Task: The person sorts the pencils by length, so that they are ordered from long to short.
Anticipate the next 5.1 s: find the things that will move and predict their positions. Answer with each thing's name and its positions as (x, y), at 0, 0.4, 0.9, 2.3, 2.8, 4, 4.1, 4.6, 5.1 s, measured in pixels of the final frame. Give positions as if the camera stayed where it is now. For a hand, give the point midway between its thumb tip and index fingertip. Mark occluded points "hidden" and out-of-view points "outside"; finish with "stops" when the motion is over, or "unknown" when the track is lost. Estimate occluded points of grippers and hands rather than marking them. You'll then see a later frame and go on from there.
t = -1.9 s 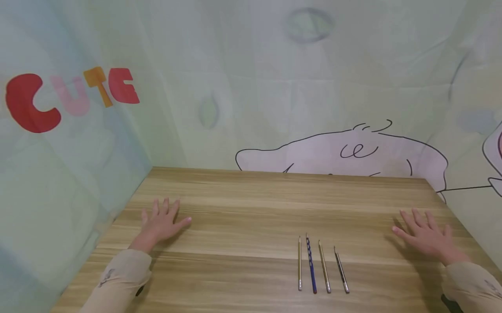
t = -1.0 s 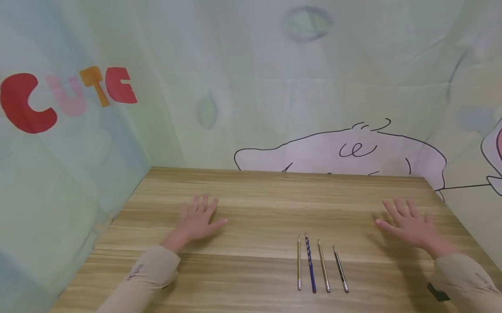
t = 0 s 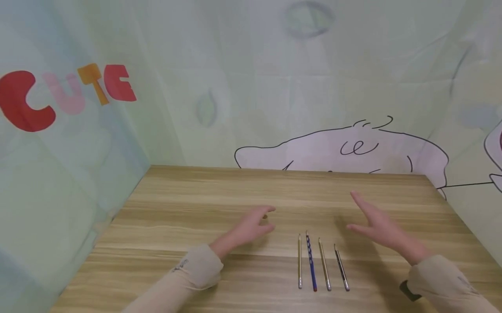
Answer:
left hand: (265, 215) (281, 227) (296, 239) (297, 251) (295, 252) (304, 260) stops
right hand: (337, 207) (330, 209) (321, 223) (312, 250) (311, 255) (310, 261) stops

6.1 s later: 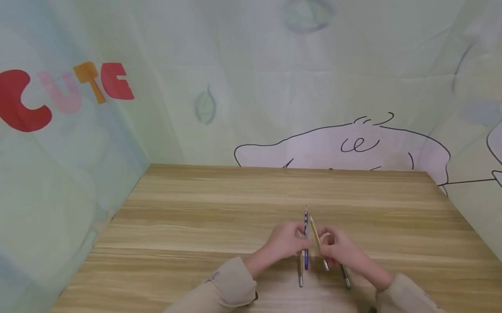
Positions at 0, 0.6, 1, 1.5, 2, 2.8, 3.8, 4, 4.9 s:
blue patterned pencil: (306, 237) (300, 225) (297, 226) (297, 226) (294, 225) (273, 207) (269, 208) stops
short yellow pencil: (319, 243) (311, 229) (307, 230) (306, 231) (304, 231) (300, 231) (302, 231) (304, 229) (297, 206)
left hand: (299, 239) (292, 226) (290, 228) (290, 227) (286, 225) (265, 207) (260, 204) stops
right hand: (308, 243) (301, 232) (296, 233) (294, 234) (293, 233) (289, 233) (291, 232) (293, 231) (288, 209)

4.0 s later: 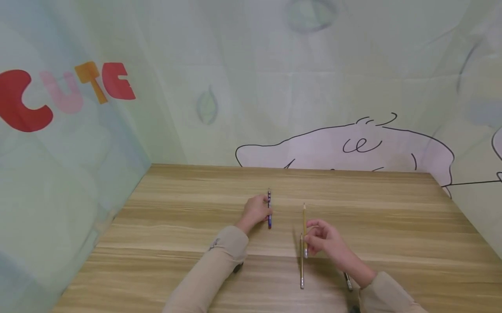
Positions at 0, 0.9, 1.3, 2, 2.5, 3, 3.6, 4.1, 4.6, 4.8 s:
short yellow pencil: (305, 230) (298, 207) (291, 200) (281, 203) (278, 207) (278, 211) stops
right hand: (294, 232) (289, 210) (281, 200) (271, 203) (268, 206) stops

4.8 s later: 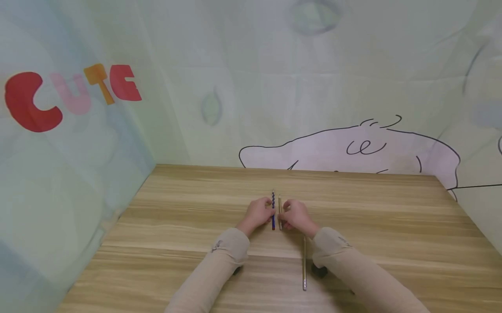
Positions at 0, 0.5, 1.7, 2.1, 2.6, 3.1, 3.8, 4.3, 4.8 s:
long yellow pencil: (304, 263) (304, 263) (304, 263) (304, 263) (306, 263) (306, 262) (309, 261) (309, 249) (314, 242)
black pencil: (349, 276) (349, 276) (349, 276) (349, 276) (349, 269) (351, 270) (349, 271) (341, 256) (333, 237)
left hand: (265, 206) (264, 205) (295, 243) (300, 253) (301, 260) (299, 259) (298, 263) (299, 252) (303, 246)
right hand: (271, 211) (281, 211) (324, 229) (329, 242) (330, 255) (331, 258) (331, 260) (325, 247) (321, 229)

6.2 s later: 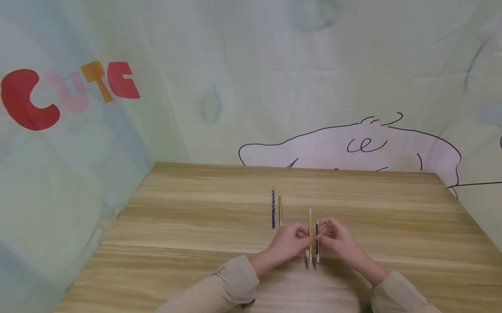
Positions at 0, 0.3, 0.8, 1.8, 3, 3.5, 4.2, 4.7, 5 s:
long yellow pencil: (311, 234) (304, 226) (288, 211) (276, 204) (275, 208) stops
black pencil: (318, 240) (318, 236) (318, 231) (320, 230) (321, 230) (316, 224) (302, 206) (296, 205) (292, 209)
left hand: (301, 237) (295, 229) (279, 213) (267, 207) (266, 209) (264, 207) (261, 205) stops
right hand: (306, 231) (306, 226) (307, 222) (308, 220) (309, 222) (304, 215) (291, 198) (284, 196) (280, 201)

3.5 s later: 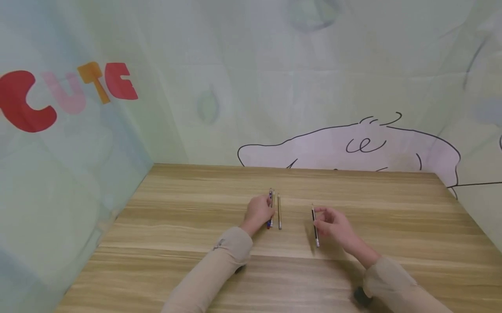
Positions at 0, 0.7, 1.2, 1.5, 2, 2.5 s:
black pencil: (315, 225) (302, 207) (295, 205) (291, 209) stops
right hand: (303, 216) (290, 199) (283, 197) (279, 202) (279, 205) (278, 207)

